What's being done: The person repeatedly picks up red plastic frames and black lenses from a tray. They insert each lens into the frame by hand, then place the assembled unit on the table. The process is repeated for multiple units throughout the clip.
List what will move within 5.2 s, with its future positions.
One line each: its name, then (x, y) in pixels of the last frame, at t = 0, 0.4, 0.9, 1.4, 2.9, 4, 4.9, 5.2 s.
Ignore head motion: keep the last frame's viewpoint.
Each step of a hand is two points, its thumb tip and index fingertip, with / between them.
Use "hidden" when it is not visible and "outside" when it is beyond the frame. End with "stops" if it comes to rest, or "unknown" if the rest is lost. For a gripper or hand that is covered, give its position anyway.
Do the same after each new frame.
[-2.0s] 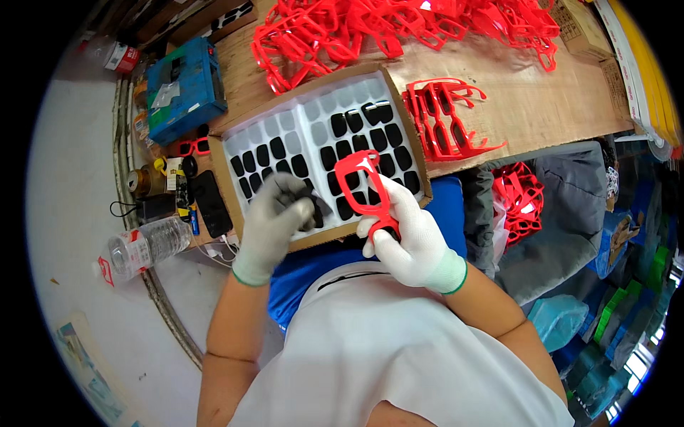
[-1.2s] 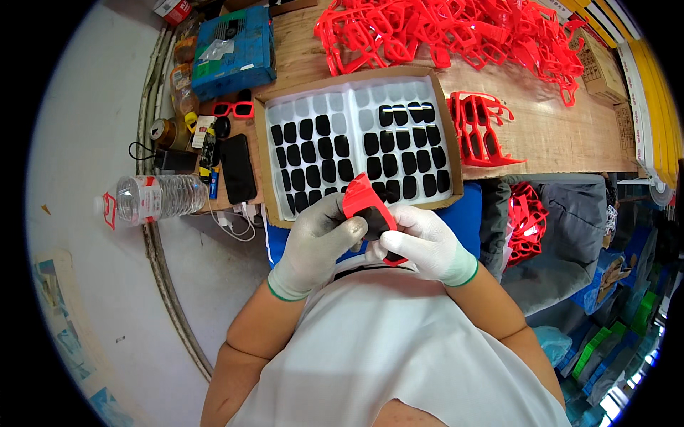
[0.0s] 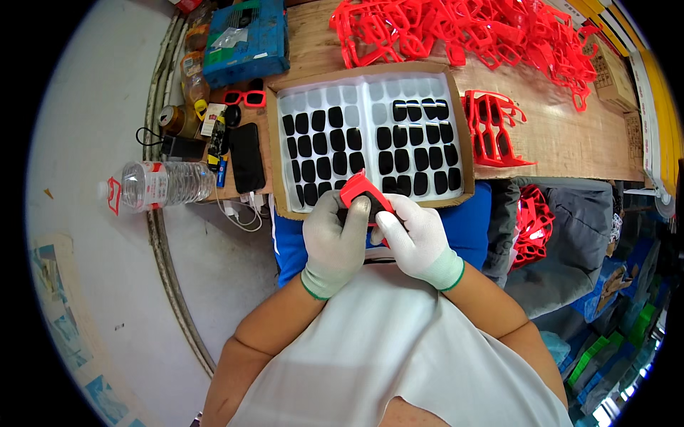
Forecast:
red sunglasses frame: (376, 218) (380, 227) (374, 229) (357, 234) (477, 130) (514, 129) stops
red sunglasses frame: hidden hidden hidden hidden hidden (314, 155) (370, 227) (366, 227)
black lens: (369, 206) (372, 216) (366, 214) (346, 221) hidden hidden hidden hidden
black lens: hidden hidden hidden (401, 110) (401, 110) (401, 111) (381, 211) (378, 210)
left hand: (360, 201)/(359, 205) (361, 212)/(363, 215) (353, 207)/(357, 214) (327, 216)/(333, 218) (358, 152)/(351, 133) (312, 153)/(317, 148) (370, 225)/(385, 220) (363, 226)/(373, 219)
right hand: (383, 216)/(372, 201) (387, 227)/(370, 223) (376, 227)/(371, 242) (357, 234)/(360, 252) (474, 167)/(468, 144) (398, 130)/(400, 126) (394, 206)/(381, 207) (393, 209)/(380, 213)

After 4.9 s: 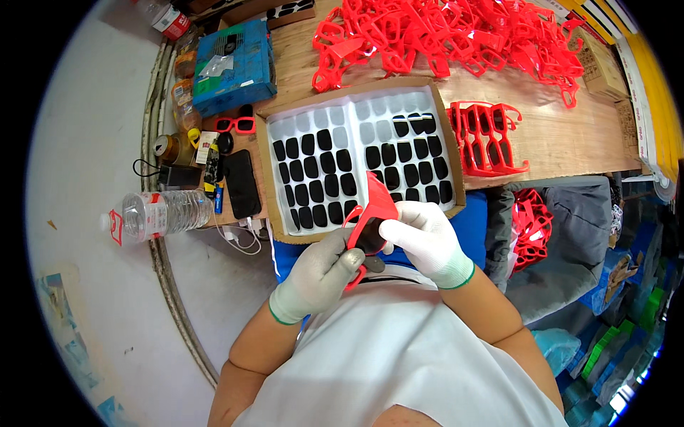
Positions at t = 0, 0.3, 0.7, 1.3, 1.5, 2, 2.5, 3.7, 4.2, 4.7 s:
red sunglasses frame: (360, 250) (357, 250) (353, 254) (353, 265) (352, 255) (350, 251) (355, 249) (357, 251) (358, 248) (353, 246)
black lens: (370, 235) (367, 233) (363, 245) (367, 256) (361, 240) (361, 242) (367, 241) (370, 242) (372, 240) (367, 236)
left hand: (360, 249)/(375, 241) (353, 250)/(364, 241) (356, 257)/(358, 250) (352, 271)/(364, 264) (349, 257)/(361, 252) (353, 252)/(355, 245) (352, 251)/(361, 248) (357, 255)/(366, 248) (367, 260)/(366, 243) (363, 251)/(361, 244)
right hand: (382, 229)/(370, 230) (381, 232)/(369, 236) (374, 236)/(369, 239) (385, 250)/(360, 244) (374, 240)/(362, 240) (370, 235)/(367, 241) (386, 237)/(359, 232) (385, 237)/(368, 233) (387, 243)/(374, 238) (379, 236)/(375, 237)

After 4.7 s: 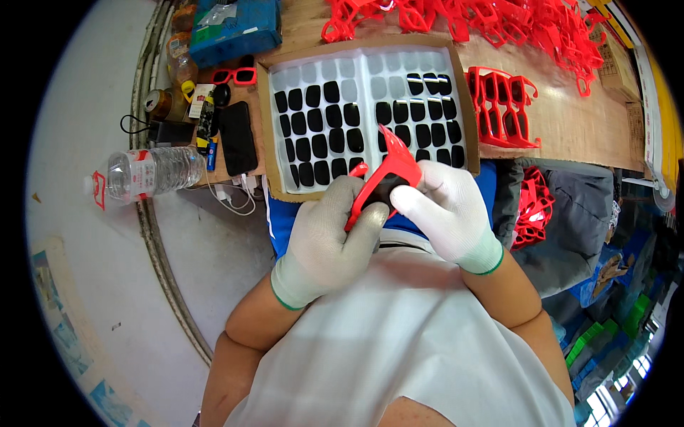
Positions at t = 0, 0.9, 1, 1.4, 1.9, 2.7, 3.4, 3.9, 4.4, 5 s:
red sunglasses frame: (366, 205) (376, 189) (378, 181) (411, 162) (417, 180) (402, 188) (380, 205) (372, 201) (375, 222) (384, 199)
black lens: (384, 193) (394, 183) (399, 177) (430, 187) (423, 211) (407, 221) (392, 230) hidden hidden hidden
black lens: hidden (333, 91) (333, 91) (333, 91) (328, 87) (380, 177) (365, 192) (357, 194) (360, 221) (371, 186)
left hand: (377, 211)/(373, 203) (384, 196)/(381, 179) (389, 196)/(385, 179) (324, 101)/(308, 90) (331, 98)/(318, 90) (366, 182)/(365, 169) (354, 193)/(360, 186) (347, 190)/(349, 187) (351, 229)/(364, 215) (360, 181)/(363, 182)
right hand: (398, 194)/(390, 195) (397, 191)/(397, 185) (406, 184)/(415, 161) (444, 197)/(431, 176) (421, 217)/(422, 150) (391, 202)/(386, 187) (386, 206)/(375, 213) (375, 208)/(366, 209) (382, 228)/(376, 243) (388, 201)/(381, 205)

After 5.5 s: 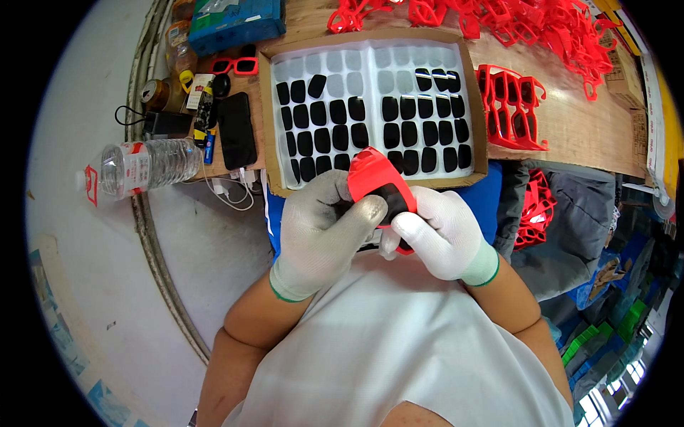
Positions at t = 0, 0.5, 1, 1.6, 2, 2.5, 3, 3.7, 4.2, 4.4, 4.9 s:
red sunglasses frame: (394, 211) (376, 221) (374, 217) (378, 198) (369, 201) (408, 192) (513, 117) (511, 113) (512, 105) (522, 108) (522, 108)
red sunglasses frame: hidden hidden hidden hidden hidden hidden (352, 16) (290, 52) (309, 172) (397, 192) (392, 215)
black lens: (387, 202) (366, 212) (365, 206) (363, 185) (355, 194) (387, 174) hidden hidden hidden hidden hidden
left hand: (371, 201)/(379, 199) (347, 212)/(355, 204) (342, 209)/(349, 207) (360, 190)/(355, 178) (344, 196)/(348, 180) (392, 193)/(387, 148) (349, 31)/(333, 22) (292, 48)/(297, 43) (308, 178)/(313, 163) (388, 196)/(387, 176) (388, 220)/(391, 203)
right hand: (399, 219)/(390, 229) (379, 223)/(377, 238) (377, 224)/(381, 239) (372, 205)/(377, 217) (375, 208)/(380, 221) (417, 212)/(400, 154) (532, 120)/(530, 114) (516, 109)/(513, 111) (512, 96)/(517, 82) (428, 90)/(428, 78) (425, 86)/(427, 73)

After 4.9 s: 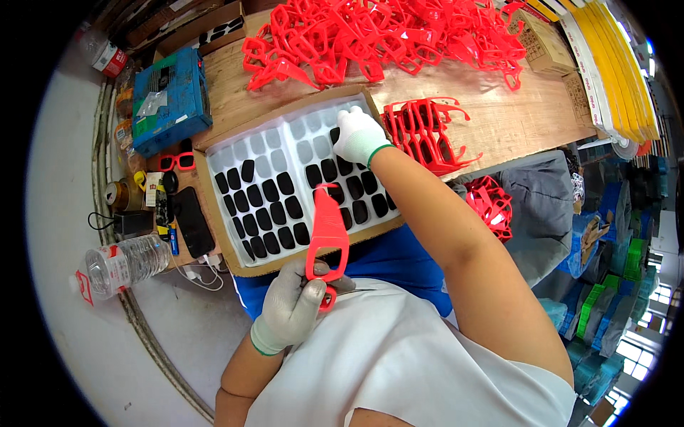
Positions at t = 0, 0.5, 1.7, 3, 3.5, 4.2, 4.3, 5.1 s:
red sunglasses frame: (324, 278) (330, 256) (331, 257) (319, 274) (320, 277) (323, 280) (322, 281) (314, 279)
black lens: (337, 136) (352, 247) (343, 249) (328, 261) (329, 264) (332, 270) (331, 270) (321, 265)
left hand: (319, 283)/(323, 267) (328, 261)/(331, 249) (335, 265)/(341, 259) (317, 271)/(326, 266) (318, 279)/(328, 268) (319, 278)/(332, 261) (319, 278)/(332, 261) (309, 279)/(321, 268)
right hand: (343, 141)/(344, 127) (360, 247)/(352, 231) (356, 241)/(343, 246) (343, 260)/(331, 260) (342, 258)/(335, 265) (345, 262)/(328, 261) (344, 262)/(327, 261) (338, 264)/(323, 263)

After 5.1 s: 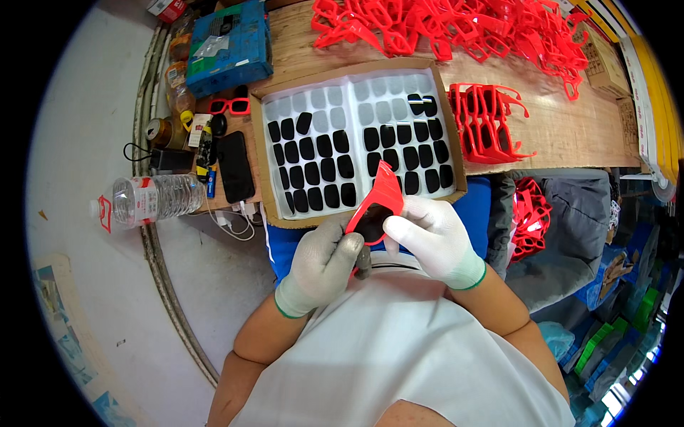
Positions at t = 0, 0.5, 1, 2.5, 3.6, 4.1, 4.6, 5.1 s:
red sunglasses frame: (359, 237) (357, 230) (359, 236) (353, 228) (360, 224) (396, 200) (401, 203) (394, 225)
black lens: (372, 222) (369, 220) (372, 222) (367, 216) (379, 219) (420, 225) (407, 228) (403, 245)
black lens: (303, 123) (303, 123) (303, 123) (303, 123) (303, 123) (302, 122) (387, 196) (387, 210)
left hand: (354, 236)/(367, 228) (355, 233)/(365, 226) (357, 238)/(369, 227) (360, 233)/(357, 216) (366, 235)/(363, 217) (305, 123)/(291, 119) (371, 198)/(365, 186) (363, 209)/(375, 195)
right hand: (390, 224)/(373, 221) (381, 215)/(373, 221) (385, 213)/(371, 216) (375, 226)/(369, 223) (385, 223)/(407, 170) (435, 226)/(420, 223) (405, 232)/(399, 161) (401, 226)/(380, 222)

